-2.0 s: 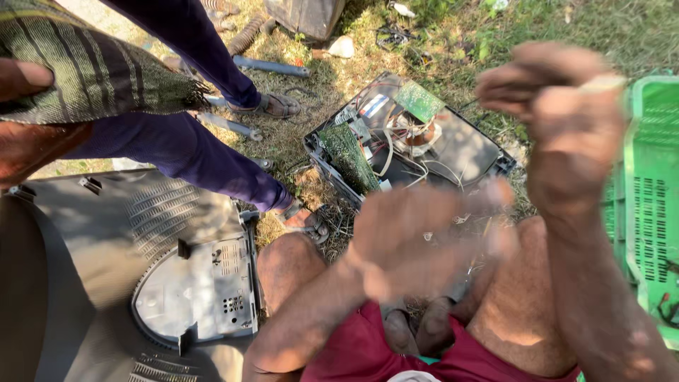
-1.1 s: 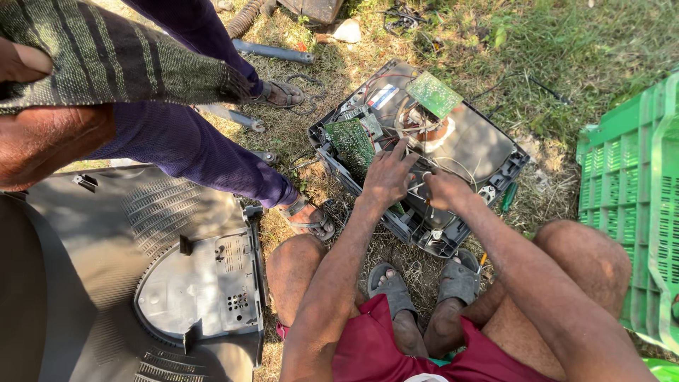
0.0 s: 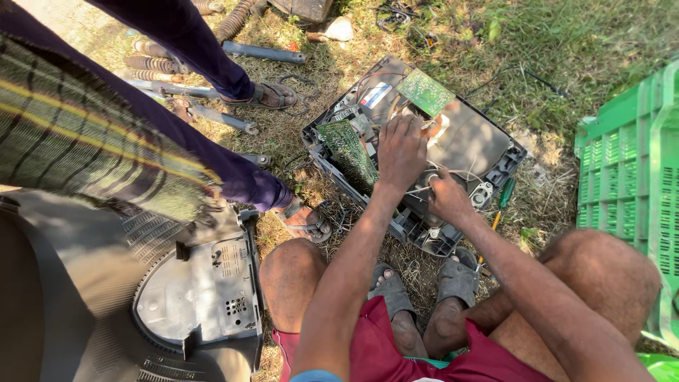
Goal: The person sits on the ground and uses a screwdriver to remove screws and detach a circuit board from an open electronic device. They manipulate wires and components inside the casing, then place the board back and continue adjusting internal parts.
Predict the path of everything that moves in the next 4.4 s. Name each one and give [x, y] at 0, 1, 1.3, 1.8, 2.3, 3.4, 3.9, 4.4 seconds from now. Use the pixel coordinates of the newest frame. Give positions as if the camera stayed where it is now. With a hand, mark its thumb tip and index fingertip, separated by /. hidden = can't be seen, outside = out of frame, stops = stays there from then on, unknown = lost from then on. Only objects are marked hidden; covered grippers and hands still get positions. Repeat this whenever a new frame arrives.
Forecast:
long screwdriver with amber handle: [426, 189] [496, 178] [521, 174] [476, 177] [463, 178] [449, 188] [446, 185] [480, 145]
left hand: [424, 136]/[420, 123] [432, 130]/[427, 128] [433, 129]/[430, 128] [436, 129]/[431, 115] [434, 128]/[430, 117] [431, 131]/[430, 129] stops
right hand: [429, 194]/[429, 186] [471, 241]/[469, 236] [521, 195]/[525, 190] [485, 189]/[486, 179] [469, 191]/[471, 183] [449, 200]/[449, 190] [451, 197]/[454, 182] [480, 159]/[479, 164]

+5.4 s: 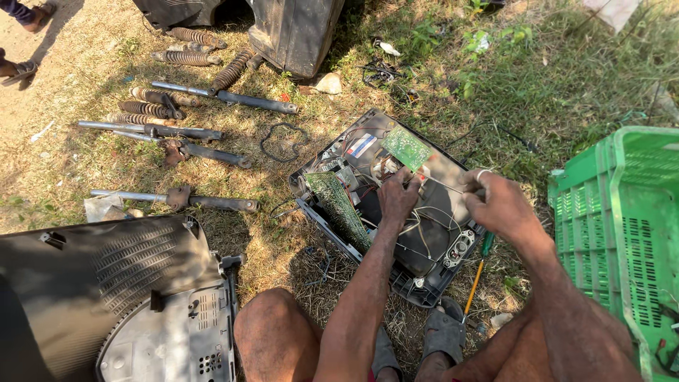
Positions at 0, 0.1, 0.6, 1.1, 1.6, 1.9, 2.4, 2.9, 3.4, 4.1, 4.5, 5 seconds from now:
long screwdriver with amber handle: [462, 193] [460, 192] [459, 198] [439, 217] [442, 218] [442, 209] [444, 208] [440, 211] [443, 211] [440, 216] [437, 220] [431, 220]
left hand: [418, 178]/[414, 175] [417, 178]/[414, 170] [411, 173]/[416, 170] [409, 171]/[415, 168] [410, 170]/[417, 171] [410, 168]/[415, 174] [409, 169]/[416, 170] [410, 170]/[416, 171] [426, 171]/[429, 161] [425, 173]/[433, 164] [420, 166]/[428, 162] [421, 168]/[426, 162]
right hand: [460, 198]/[459, 181] [464, 200]/[462, 185] [463, 202]/[460, 189] [447, 232]/[444, 212] [444, 232]/[439, 210] [452, 230]/[441, 206] [462, 224]/[444, 204] [448, 226]/[439, 203] [447, 233]/[444, 212] [443, 233]/[443, 210] [437, 233]/[439, 209] [433, 236]/[435, 207]

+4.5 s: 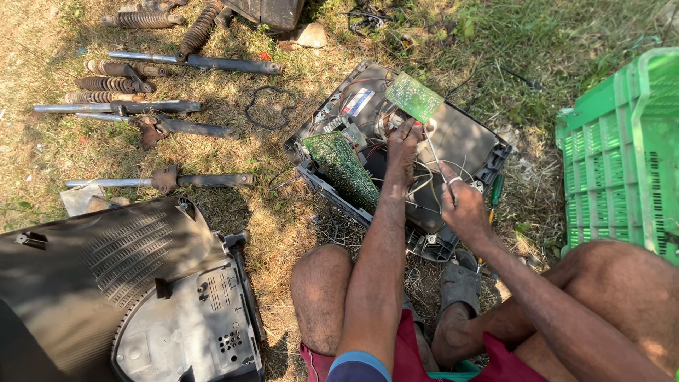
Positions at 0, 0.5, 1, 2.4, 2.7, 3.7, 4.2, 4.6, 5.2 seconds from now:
long screwdriver with amber handle: [442, 174] [437, 175] [431, 178] [443, 176] [443, 186] [420, 156] [421, 155] [417, 159] [412, 160]
left hand: [421, 119]/[428, 114] [422, 121]/[426, 114] [422, 120]/[427, 118] [422, 157]/[421, 152] [404, 146]/[404, 137] [387, 107]/[389, 105] [387, 113]/[392, 116] [385, 112]/[385, 107] [385, 114]/[380, 107]
right hand: [443, 188]/[443, 163] [440, 191]/[440, 161] [433, 188]/[428, 177] [445, 192]/[439, 188] [442, 195]/[439, 187] [424, 162]/[415, 156] [425, 161]/[416, 156] [420, 167]/[411, 161] [416, 162]/[405, 160]

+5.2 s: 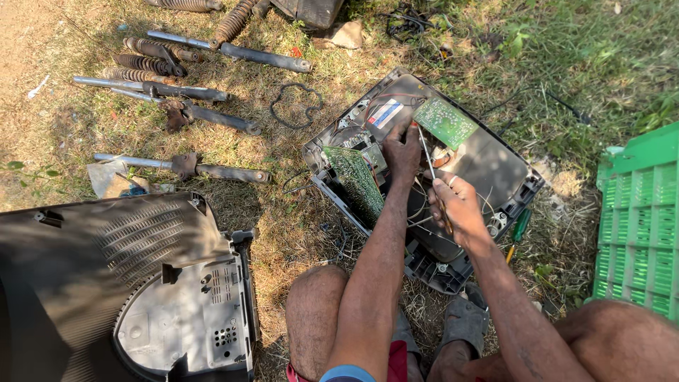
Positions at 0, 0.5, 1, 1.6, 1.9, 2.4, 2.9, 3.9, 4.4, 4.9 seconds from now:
long screwdriver with amber handle: [434, 178] [448, 167] [461, 165] [447, 147] [460, 157] [452, 158] [437, 158] [460, 143] [477, 133] [489, 136]
left hand: [413, 125]/[409, 117] [413, 129]/[417, 125] [415, 128]/[421, 132] [407, 127]/[408, 119] [406, 123]/[406, 113] [412, 122]/[416, 119] [410, 123]/[410, 118] [407, 141]/[409, 133] [401, 164]/[408, 149] [372, 185]/[385, 182]
right hand: [438, 181]/[427, 177] [450, 174]/[441, 166] [461, 173]/[446, 172] [467, 165]/[459, 152] [463, 164]/[469, 162] [455, 164]/[449, 173] [447, 159]/[443, 167] [460, 145]/[467, 145] [478, 144]/[482, 134] [489, 147]/[483, 128]

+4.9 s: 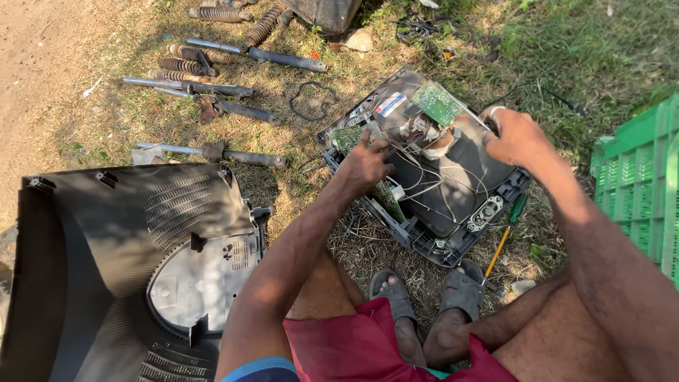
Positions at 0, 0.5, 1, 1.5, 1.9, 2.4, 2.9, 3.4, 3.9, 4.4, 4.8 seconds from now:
long screwdriver with amber handle: [487, 127] [444, 167] [434, 171] [407, 188] [404, 184] [395, 198] [399, 204] [416, 178] [401, 170] [387, 168] [434, 185]
large green and tan circuit board: [363, 170] [363, 170] [363, 170] [376, 181] [376, 174] [364, 167] [351, 179] [350, 183] [353, 185] [343, 181] [344, 184]
left hand: [379, 174]/[391, 171] [421, 199]/[421, 192] [411, 182]/[420, 175] [390, 130]/[374, 106] [388, 117]/[383, 112] [369, 120]/[368, 108] [338, 181]/[322, 147] [351, 187]/[323, 148] [351, 191]/[325, 151] [344, 198]/[323, 161] [344, 199]/[321, 160]
right hand: [487, 137]/[482, 120] [455, 177]/[458, 170] [425, 174]/[424, 174] [395, 198]/[391, 190] [392, 184]/[395, 187] [385, 206]/[389, 192] [394, 225]/[387, 208] [393, 191]/[393, 191] [382, 170]/[380, 178] [381, 180]/[383, 188] [419, 200]/[428, 187]

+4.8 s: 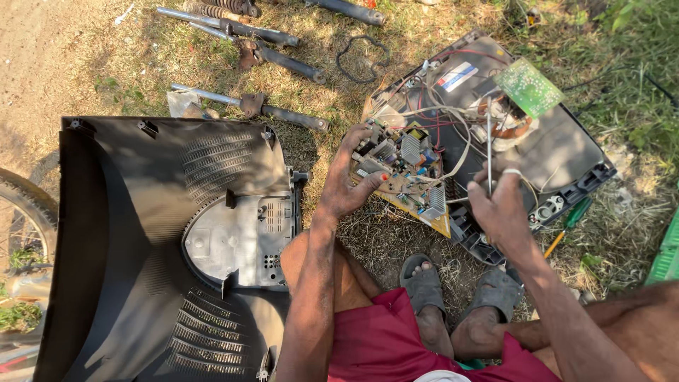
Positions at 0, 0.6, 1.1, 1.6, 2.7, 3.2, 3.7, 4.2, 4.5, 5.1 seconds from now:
long screwdriver with amber handle: [489, 175] [461, 219] [455, 217] [426, 213] [458, 200] [460, 196] [428, 218] [456, 217] [447, 221] [415, 214]
large green and tan circuit board: [401, 168] [397, 165] [406, 168] [403, 160] [410, 167] [413, 167] [413, 158] [407, 163] [396, 168] [395, 161]
left hand: [389, 178]/[371, 133] [369, 187]/[363, 132] [388, 150]/[378, 130] [378, 149]/[374, 125] [388, 145]/[380, 124] [386, 147]/[379, 124] [379, 137]/[372, 127] [374, 145]/[370, 143] [357, 159]/[353, 155] [356, 148]/[351, 146]
right hand: [469, 188]/[482, 176] [471, 228]/[465, 223] [443, 220]/[439, 216] [432, 219]/[434, 220] [473, 209]/[460, 196] [460, 213]/[440, 201] [434, 226]/[434, 206] [459, 230]/[445, 215] [450, 229]/[439, 215] [420, 226]/[422, 209]

